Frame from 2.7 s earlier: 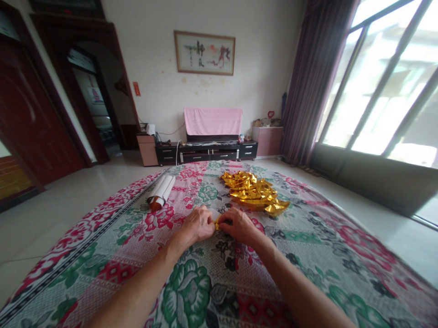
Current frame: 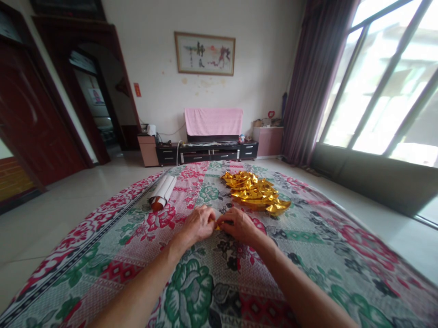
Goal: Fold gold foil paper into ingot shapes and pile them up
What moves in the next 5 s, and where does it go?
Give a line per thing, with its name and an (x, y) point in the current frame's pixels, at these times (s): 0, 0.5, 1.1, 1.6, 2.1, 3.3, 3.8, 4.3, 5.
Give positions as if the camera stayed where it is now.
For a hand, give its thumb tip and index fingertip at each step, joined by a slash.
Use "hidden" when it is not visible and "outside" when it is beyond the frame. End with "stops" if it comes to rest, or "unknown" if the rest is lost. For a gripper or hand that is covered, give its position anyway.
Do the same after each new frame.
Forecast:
left hand: (211, 221)/(213, 222) (210, 221)/(214, 224) (217, 225)/(213, 224) (216, 226)/(213, 225) (213, 227)/(214, 225) (196, 208)/(202, 203) (198, 218)/(203, 210) (200, 218)/(204, 219) (199, 221)/(202, 223)

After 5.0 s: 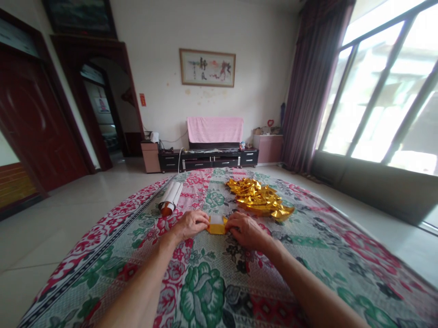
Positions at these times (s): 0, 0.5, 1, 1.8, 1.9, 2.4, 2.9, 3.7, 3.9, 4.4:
gold foil paper piece: (217, 226) (218, 225) (217, 221) (217, 218) (217, 218) (218, 219) (218, 219) (220, 215) stops
left hand: (207, 226)/(210, 228) (208, 225)/(211, 228) (207, 221)/(212, 221) (206, 215)/(211, 217) (207, 216)/(211, 219) (207, 218)/(213, 222) (211, 221)/(214, 224) (212, 211)/(215, 213) stops
right hand: (233, 229)/(226, 232) (231, 230)/(225, 232) (229, 226)/(229, 231) (229, 217)/(227, 218) (229, 218)/(227, 216) (228, 219)/(226, 223) (227, 222)/(226, 226) (232, 211)/(228, 212) stops

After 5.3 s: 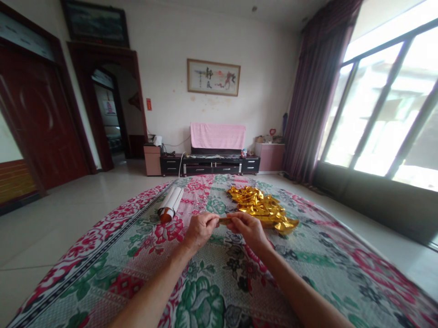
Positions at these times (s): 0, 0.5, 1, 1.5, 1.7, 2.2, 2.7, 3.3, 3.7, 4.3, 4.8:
left hand: (217, 219)/(222, 220) (219, 220)/(224, 221) (218, 221)/(224, 220) (218, 220)/(222, 221) (216, 219)/(221, 220) (216, 219)/(220, 222) (217, 218)/(221, 219) (217, 219)/(222, 215) (218, 219)/(222, 217) (215, 220)/(223, 218) (209, 223)/(214, 207)
right hand: (233, 217)/(229, 216) (230, 218)/(229, 216) (230, 220)/(227, 219) (232, 221)/(228, 223) (233, 221)/(226, 222) (234, 223)/(226, 220) (230, 223)/(220, 213) (231, 222)/(223, 217) (231, 222)/(223, 217) (230, 221)/(223, 218) (235, 220)/(228, 219)

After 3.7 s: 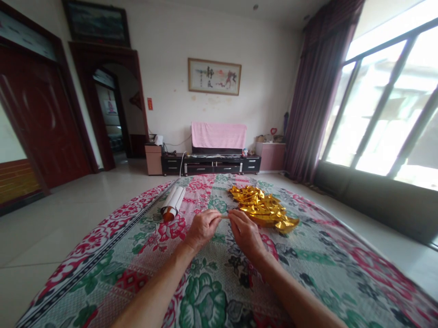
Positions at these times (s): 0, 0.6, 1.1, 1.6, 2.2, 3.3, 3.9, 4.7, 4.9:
left hand: (220, 218)/(224, 216) (217, 218)/(224, 217) (211, 221)/(216, 206) (223, 217)/(222, 212) (217, 214)/(218, 216) (221, 220)/(224, 215) (221, 222)/(225, 218) stops
right hand: (232, 220)/(225, 216) (232, 220)/(224, 217) (236, 219)/(230, 218) (235, 218)/(227, 217) (234, 221)/(228, 222) (235, 222)/(230, 217) (236, 220)/(230, 223) (236, 220)/(231, 224) (235, 221)/(230, 220)

